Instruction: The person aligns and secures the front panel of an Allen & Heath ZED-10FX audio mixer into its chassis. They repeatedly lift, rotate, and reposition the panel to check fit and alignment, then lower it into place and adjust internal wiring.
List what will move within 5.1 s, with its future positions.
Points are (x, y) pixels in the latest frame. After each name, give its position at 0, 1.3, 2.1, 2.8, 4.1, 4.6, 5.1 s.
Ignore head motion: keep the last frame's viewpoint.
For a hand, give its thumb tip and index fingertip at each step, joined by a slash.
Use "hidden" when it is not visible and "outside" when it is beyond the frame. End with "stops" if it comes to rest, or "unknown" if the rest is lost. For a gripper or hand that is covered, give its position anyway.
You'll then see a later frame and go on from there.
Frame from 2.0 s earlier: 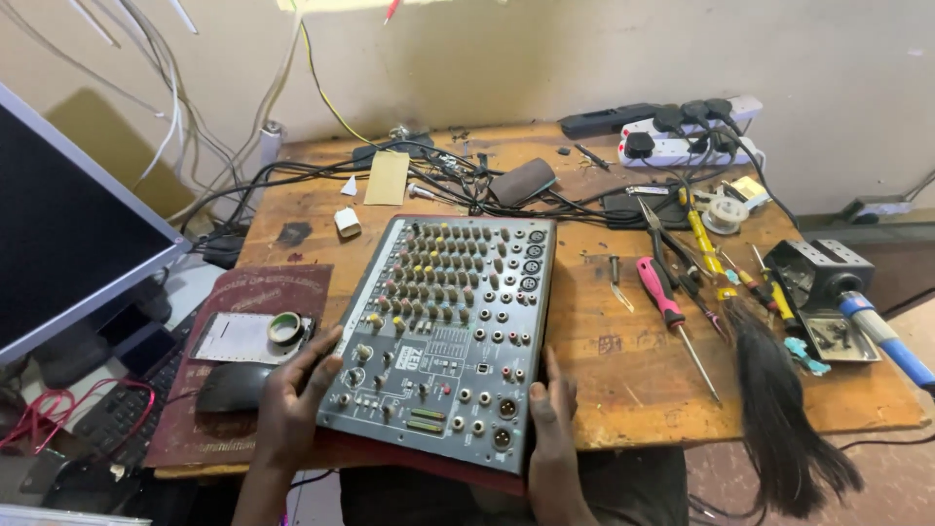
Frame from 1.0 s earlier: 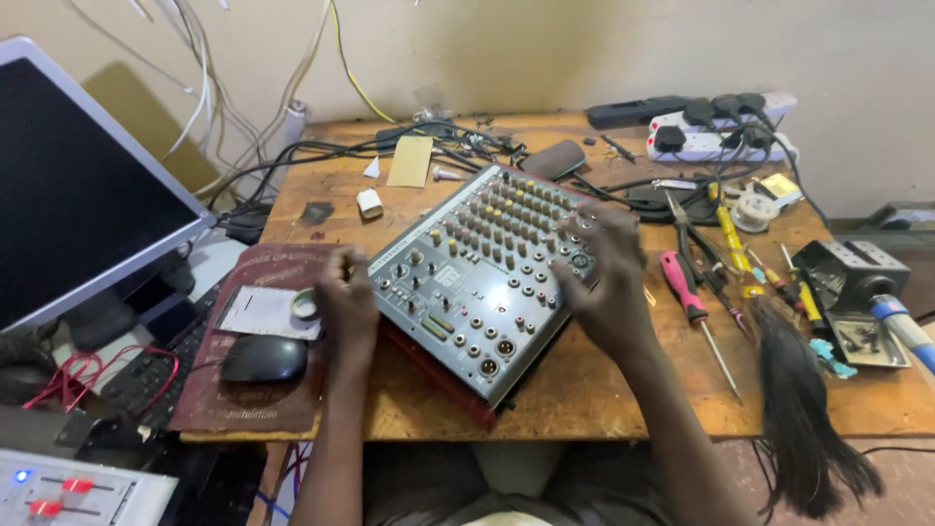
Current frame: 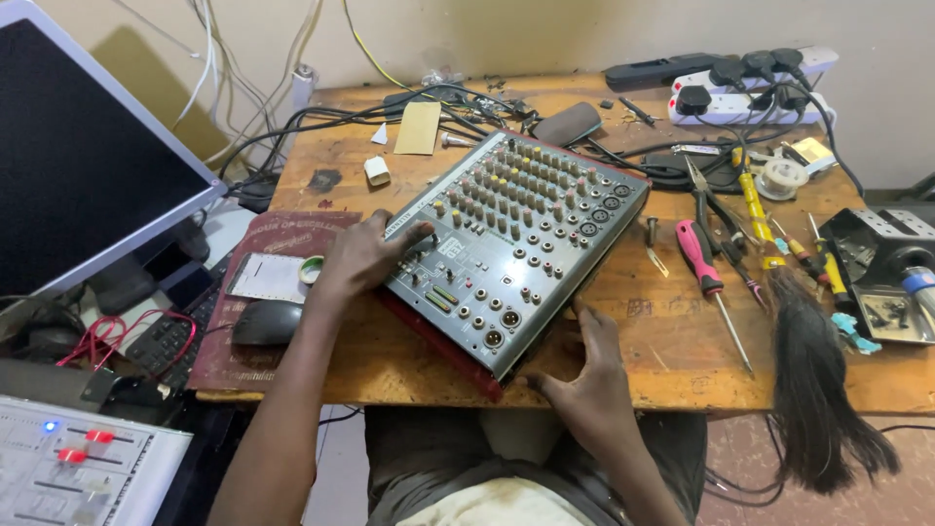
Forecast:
mixer chassis with red sides: (438, 345) (420, 333) (449, 336) (446, 337) (445, 341) (454, 347) (457, 345)
left hand: (427, 225)/(388, 226) (356, 267)/(343, 263) (379, 257)/(355, 253) (367, 257)/(356, 251) (372, 268)/(352, 256) (395, 271)/(367, 301) (418, 267)/(355, 297)
right hand: (520, 375)/(577, 297) (467, 346)/(467, 339) (519, 328)/(583, 267) (523, 328)/(569, 255) (518, 375)/(529, 337) (549, 367)/(541, 333) (539, 379)/(537, 337)

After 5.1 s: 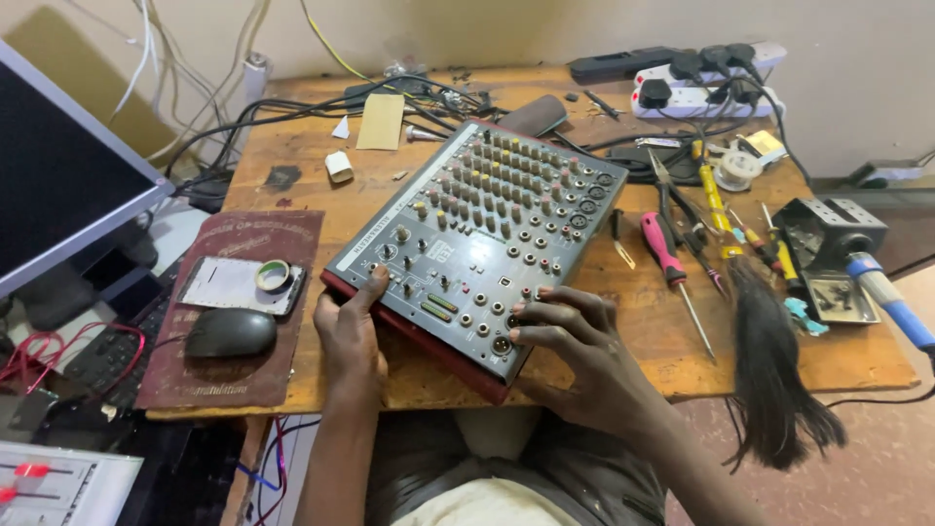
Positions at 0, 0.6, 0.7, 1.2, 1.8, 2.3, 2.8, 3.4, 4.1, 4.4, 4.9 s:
grey mixer front panel with knobs: (482, 240) (477, 241) (480, 240) (484, 239) (476, 225) (481, 211) (484, 212) (491, 233) (477, 242) (484, 241) (473, 236)
mixer chassis with red sides: (431, 348) (421, 339) (423, 337) (438, 345) (400, 316) (356, 261) (357, 261) (520, 320) (539, 333) (546, 333) (531, 326)
left hand: (387, 269)/(321, 302) (387, 271)/(323, 298) (391, 271)/(324, 299) (414, 279)/(378, 280) (410, 266)/(374, 251) (501, 327)/(461, 245) (489, 323)/(474, 264) (453, 343)/(449, 287) (631, 310)/(639, 258) (634, 309)/(643, 259) (601, 289)/(634, 239)
right hand: (516, 379)/(512, 336) (485, 374)/(493, 327) (487, 370)/(494, 325) (508, 357)/(595, 259) (598, 227)/(640, 176) (594, 229)/(624, 182) (597, 224)/(624, 185) (638, 269)/(637, 245) (623, 305)/(640, 277) (625, 297)/(640, 277) (621, 298)/(628, 286)

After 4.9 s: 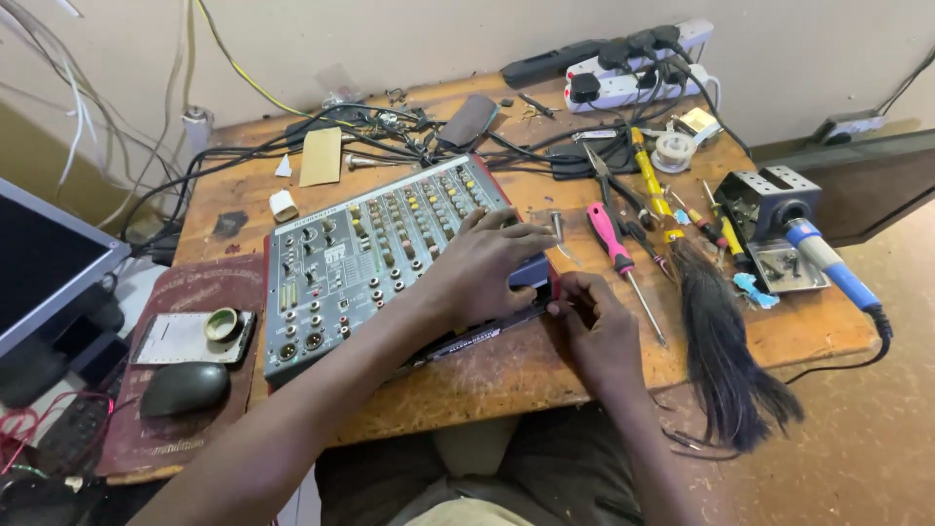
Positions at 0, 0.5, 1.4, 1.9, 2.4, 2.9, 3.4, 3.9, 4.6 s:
grey mixer front panel with knobs: (397, 260) (398, 261) (398, 249) (399, 260) (402, 270) (368, 277) (376, 280) (372, 278) (363, 288)
mixer chassis with red sides: (467, 342) (536, 304) (475, 329) (475, 337) (414, 365) (309, 405) (414, 361) (400, 365) (371, 390)
left hand: (530, 296)/(558, 241) (517, 305)/(555, 263) (443, 334)/(448, 265) (444, 344)/(454, 286) (309, 303)/(274, 249) (324, 408)/(253, 332) (319, 410)/(266, 337) (312, 408)/(265, 341) (304, 407)/(262, 344)
right hand: (554, 302)/(560, 289) (555, 302)/(562, 290) (495, 329)/(554, 252) (496, 332)/(553, 270) (526, 306)/(565, 241) (403, 369)/(379, 292) (314, 405)/(262, 368) (308, 401)/(263, 374) (312, 397)/(258, 382)

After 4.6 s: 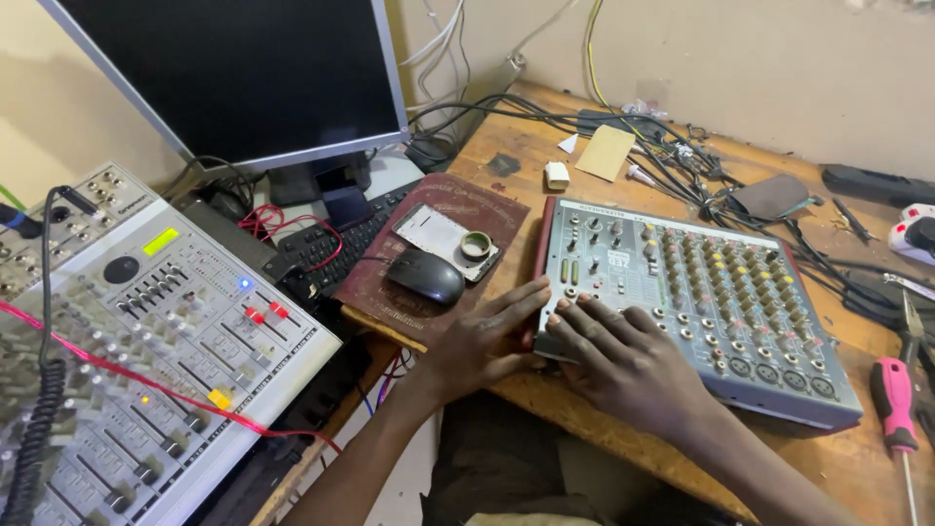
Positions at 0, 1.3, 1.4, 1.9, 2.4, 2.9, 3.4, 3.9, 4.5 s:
grey mixer front panel with knobs: (690, 304) (675, 296) (681, 297) (702, 261) (740, 196) (746, 192) (737, 223) (702, 273) (704, 272)
mixer chassis with red sides: (782, 425) (703, 371) (703, 371) (703, 371) (703, 371) (703, 371) (673, 331) (672, 374) (685, 370)
left hand: (549, 361)/(557, 291) (579, 367)/(586, 277) (581, 362)/(583, 273) (595, 308)/(580, 241) (642, 201)/(601, 154) (632, 197)/(599, 155) (630, 230)/(597, 179) (600, 335)/(570, 268) (599, 324)/(573, 264)
right hand: (564, 359)/(546, 322) (789, 344)/(832, 315) (804, 333)/(814, 311) (875, 286)/(823, 320) outside/(892, 222) outside/(888, 226) (782, 343)/(800, 321) (798, 341)/(800, 329) (888, 351)/(873, 332)

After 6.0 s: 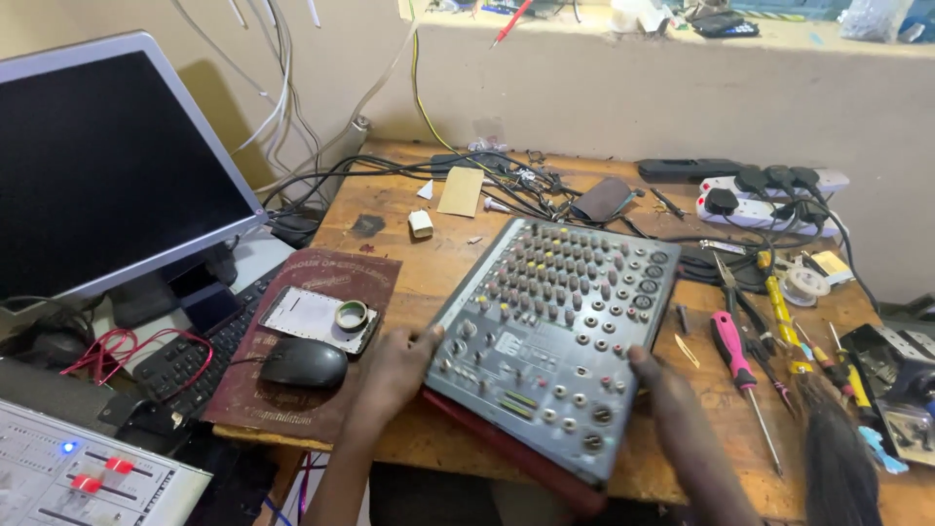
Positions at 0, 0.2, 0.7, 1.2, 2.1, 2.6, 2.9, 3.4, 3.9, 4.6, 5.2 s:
grey mixer front panel with knobs: (552, 339) (560, 323) (586, 329) (603, 324) (663, 264) (660, 265) (646, 271) (608, 284) (526, 327) (505, 314) (515, 329)
mixer chassis with red sides: (508, 453) (559, 446) (603, 453) (620, 451) (581, 290) (581, 290) (571, 294) (544, 297) (582, 488) (498, 429) (505, 453)
left hand: (439, 325)/(431, 363) (456, 337)/(450, 378) (483, 358)/(496, 389) (528, 361)/(508, 334) (777, 447)/(637, 305) (792, 445)/(627, 307) (785, 459)/(616, 313) (727, 473)/(566, 326) (533, 441)/(451, 368) (443, 357)/(433, 346) (447, 366)/(439, 344)
right hand: (638, 349)/(607, 368) (656, 305)/(639, 319) (664, 294)/(679, 362) (686, 307)/(697, 358) (691, 305)/(669, 331) (729, 325)/(708, 342) (686, 308)/(669, 325) (654, 306)/(642, 316) (589, 311)/(607, 312) (589, 328)/(572, 300) (607, 338)/(607, 298)

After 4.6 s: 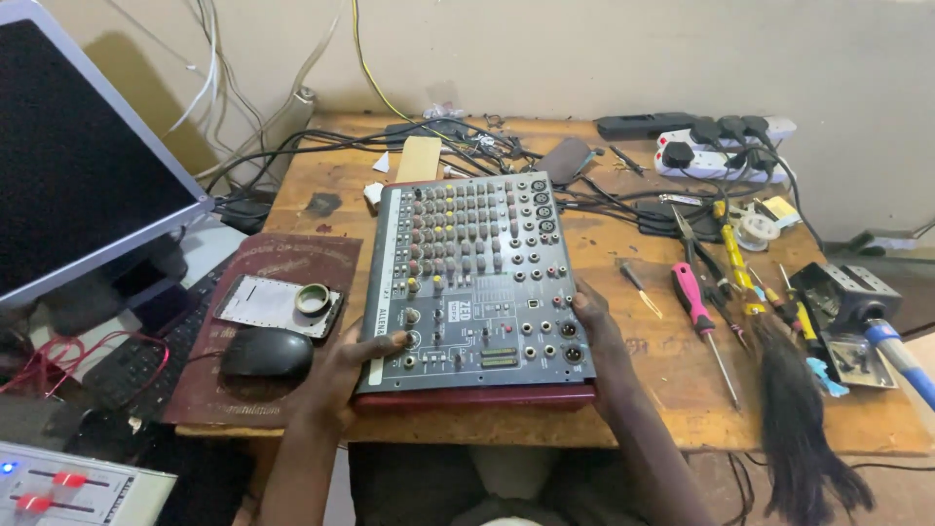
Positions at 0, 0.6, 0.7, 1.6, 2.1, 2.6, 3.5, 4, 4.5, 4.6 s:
grey mixer front panel with knobs: (473, 283) (484, 298) (493, 312) (513, 314) (506, 306) (520, 285) (517, 277) stops
mixer chassis with red sides: (475, 399) (482, 419) (480, 430) (449, 421) (384, 346) (529, 371) (532, 360) (516, 366) stops
left hand: (414, 333)/(403, 323) (418, 341)/(409, 320) (420, 346)/(414, 322) (428, 290)/(414, 264) (524, 432)/(521, 368) (452, 374)/(385, 307) (446, 368)/(404, 309) (418, 368)/(402, 317) stops
right hand: (559, 290)/(541, 264) (576, 299)/(575, 258) (572, 323)/(584, 276) (657, 251)/(624, 241) (666, 267)/(646, 270) (644, 327)/(654, 313) (638, 335)/(649, 319) (588, 343)/(632, 292) (593, 334)/(646, 294) (597, 332)/(652, 293)

